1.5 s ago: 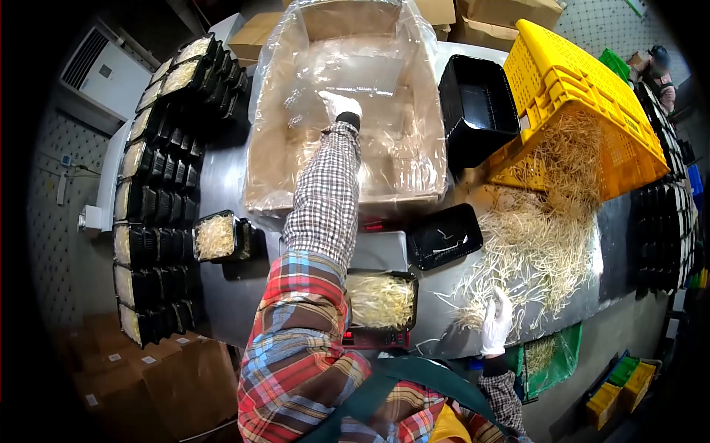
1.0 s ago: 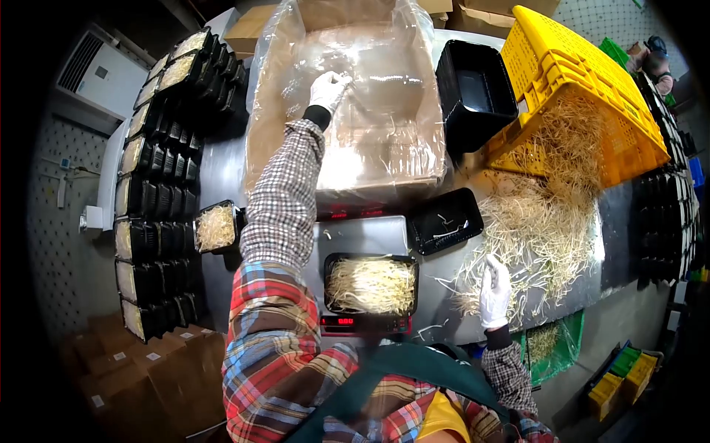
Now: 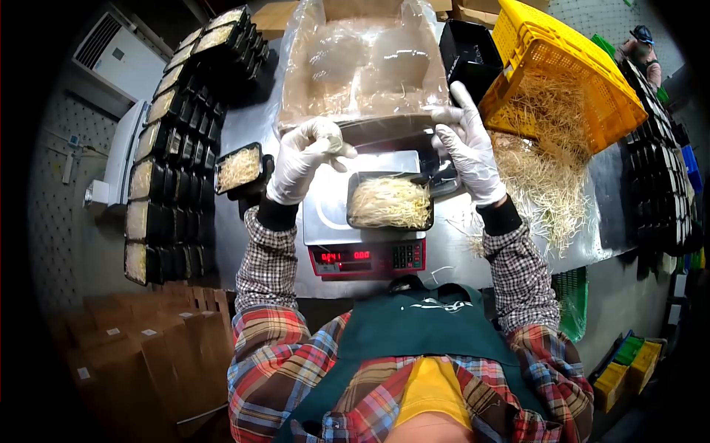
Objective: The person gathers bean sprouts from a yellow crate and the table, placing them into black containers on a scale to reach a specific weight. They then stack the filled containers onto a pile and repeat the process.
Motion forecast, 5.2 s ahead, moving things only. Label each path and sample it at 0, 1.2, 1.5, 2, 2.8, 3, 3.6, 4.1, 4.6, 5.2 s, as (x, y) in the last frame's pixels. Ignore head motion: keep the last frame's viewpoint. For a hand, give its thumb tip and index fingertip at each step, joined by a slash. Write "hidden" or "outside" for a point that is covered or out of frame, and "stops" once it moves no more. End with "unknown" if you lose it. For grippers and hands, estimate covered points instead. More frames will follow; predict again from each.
black tray of bean sprouts: (390, 202) (395, 205) (395, 205) (396, 205) (383, 207) (384, 207) (379, 209) (367, 213) (366, 214) (231, 161)
clear plastic lid: (383, 133) (395, 204) (395, 203) (398, 201) (384, 205) (384, 205) (377, 206) (362, 212) (282, 180) (228, 158)
left hand: (336, 140)/(336, 138) (397, 194)/(392, 168) (399, 198)/(393, 170) (396, 198)/(392, 169) (351, 182)/(355, 176) (349, 183)/(354, 183) (345, 200)/(338, 192) (328, 227)/(321, 222) (354, 245)/(352, 235) (201, 180)/(201, 176)
right hand: (438, 129)/(453, 92) (426, 182)/(428, 181) (424, 181)/(424, 184) (418, 216)/(427, 220) (415, 210)/(425, 215) (415, 211)/(425, 216) (407, 215)/(417, 222) (392, 237)/(398, 233) (365, 244)/(361, 226) (410, 213)/(411, 196)

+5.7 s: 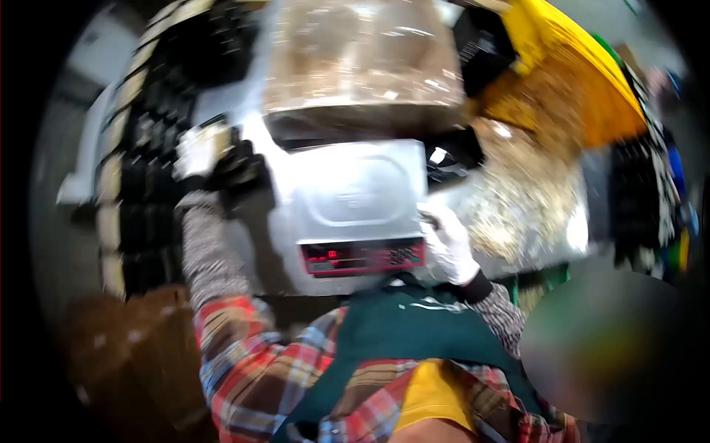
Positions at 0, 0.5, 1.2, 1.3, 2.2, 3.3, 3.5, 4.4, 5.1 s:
bunch of bean sprouts: hidden hidden hidden hidden (572, 146) (565, 185) (567, 178) (564, 184) (575, 190)
left hand: (211, 135)/(200, 135) (245, 114)/(220, 97) (540, 177)/(547, 136) (543, 169)/(550, 130) (560, 150)/(558, 148) (555, 184)/(561, 175) (560, 173)/(561, 163) (549, 177)/(556, 164) (563, 183)/(580, 169)
right hand: (424, 226)/(424, 209) (495, 261)/(520, 228) (553, 174)/(557, 144) (558, 169)/(555, 137) (580, 143)/(579, 130) (573, 194)/(573, 175) (573, 191)/(573, 167) (574, 196)/(577, 174) (571, 201)/(579, 186)

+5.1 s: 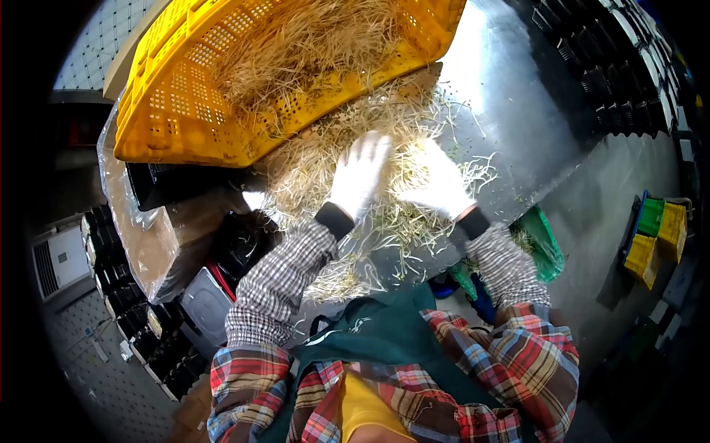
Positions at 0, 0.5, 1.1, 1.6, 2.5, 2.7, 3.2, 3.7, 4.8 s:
black plastic tray: (243, 244) (243, 244) (243, 244) (243, 244) (243, 244) (243, 244) (243, 244) (243, 244) (260, 273)
bunch of bean sprouts: (404, 168) (406, 179) (396, 162) (379, 190) (389, 224) (380, 210) (332, 229) (326, 224) (256, 274)
left hand: (372, 177)/(385, 135) (376, 172)/(393, 153) (374, 193)/(367, 162) (365, 206)/(362, 176) (345, 228)/(352, 215) (336, 246)/(342, 220) (337, 252)/(336, 234) (237, 270)/(214, 272) (226, 276)/(218, 264)
right hand: (401, 194)/(429, 141) (418, 195)/(429, 148) (433, 182)/(443, 143) (389, 208)/(397, 168) (435, 208)/(426, 195) (395, 219)/(390, 189) (341, 257)/(332, 200) (341, 237)/(322, 195) (286, 293)/(251, 258)

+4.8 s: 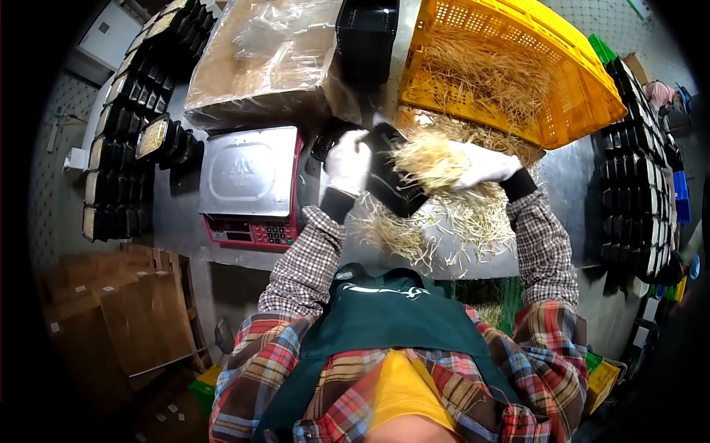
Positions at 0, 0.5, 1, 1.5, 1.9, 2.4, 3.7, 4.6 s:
black plastic tray: (390, 169) (404, 190) (411, 193) (411, 192) (408, 193) (411, 193) (410, 192) (389, 183)
bunch of bean sprouts: (428, 161) (403, 188) (423, 193) (424, 193) (404, 193) (420, 192) (410, 191) (390, 182)
left hand: (363, 144)/(363, 129) (404, 196)/(385, 159) (421, 214)/(421, 170) (417, 210)/(419, 171) (375, 180)/(369, 157) (412, 208)/(415, 172) (407, 194)/(404, 164) (348, 184)/(347, 181)
right hand: (454, 190)/(427, 148) (419, 190)/(404, 172) (441, 195)/(441, 172) (479, 183)/(478, 181) (424, 201)/(418, 175) (444, 191)/(441, 186) (423, 185)/(418, 177) (449, 193)/(443, 183)

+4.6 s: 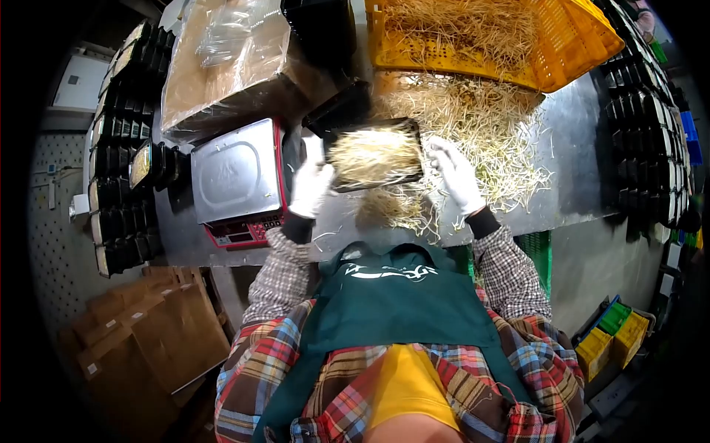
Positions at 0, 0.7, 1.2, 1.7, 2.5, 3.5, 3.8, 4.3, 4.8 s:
black plastic tray: (374, 155) (253, 178) (210, 197) (223, 186) (244, 178) (249, 176) (235, 182) (236, 181) (239, 178)
black plastic tray: (337, 110) (337, 110) (337, 110) (337, 110) (337, 110) (337, 110) (337, 110) (323, 138) (312, 141)
bunch of bean sprouts: (374, 154) (253, 177) (216, 194) (223, 184) (250, 175) (248, 176) (234, 183) stops
small tuft of bean sprouts: hidden hidden hidden hidden hidden (289, 102) (234, 164) hidden hidden
left hand: (329, 165)/(329, 162) (212, 186)/(213, 175) (187, 195)/(180, 165) (228, 204)/(209, 164) (252, 182)/(242, 151) (223, 186)/(216, 168) (211, 178)/(204, 161) (227, 179)/(224, 160) (226, 166)/(231, 158)
right hand: (437, 155)/(429, 145) (388, 189)/(382, 169) (240, 188)/(216, 172) (241, 196)/(210, 163) (267, 165)/(271, 162) (306, 116)/(303, 111) (249, 160)/(244, 150) (318, 154)/(296, 111) (236, 182)/(227, 164)

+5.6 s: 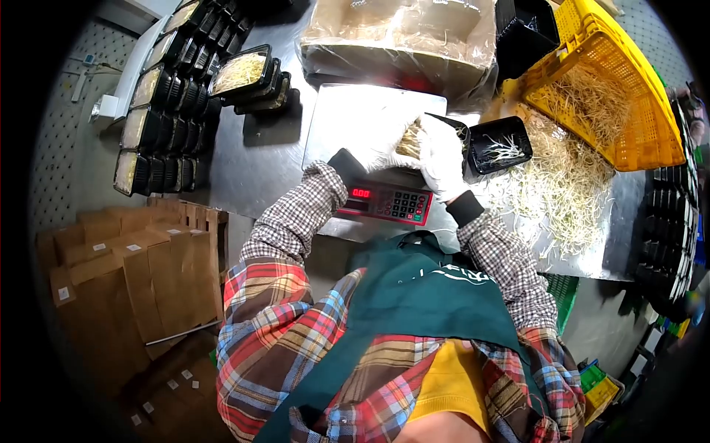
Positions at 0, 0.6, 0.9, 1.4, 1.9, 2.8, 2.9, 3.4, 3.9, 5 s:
black plastic tray: (422, 145) (418, 143) (419, 145) (396, 139) (393, 138) (393, 138) (393, 138) (397, 138) (397, 141) (392, 141)
clear plastic lid: hidden hidden hidden hidden (427, 19) (376, 108) (383, 137) (398, 138) (397, 141) (392, 140)
bunch of bean sprouts: (414, 141) (410, 141) (417, 144) (397, 142) (393, 138) (393, 138) (393, 138) (401, 138) (404, 141) (392, 141)
left hand: (420, 168)/(420, 114) (392, 143)/(398, 89) (359, 148)/(365, 108) (393, 137)/(396, 113) (365, 118)/(365, 97) (356, 115)/(342, 75) (347, 125)/(344, 99) (390, 118)/(384, 99) (392, 128)/(382, 105) (357, 117)/(355, 112)
right hand: (423, 140)/(422, 120) (419, 157)/(415, 121) (455, 144)/(465, 113) (409, 141)/(405, 122) (436, 26)/(430, 16) (416, 111)/(394, 90) (421, 112)/(407, 85) (432, 107)/(436, 107) (428, 112)/(432, 118) (429, 141)/(440, 143)

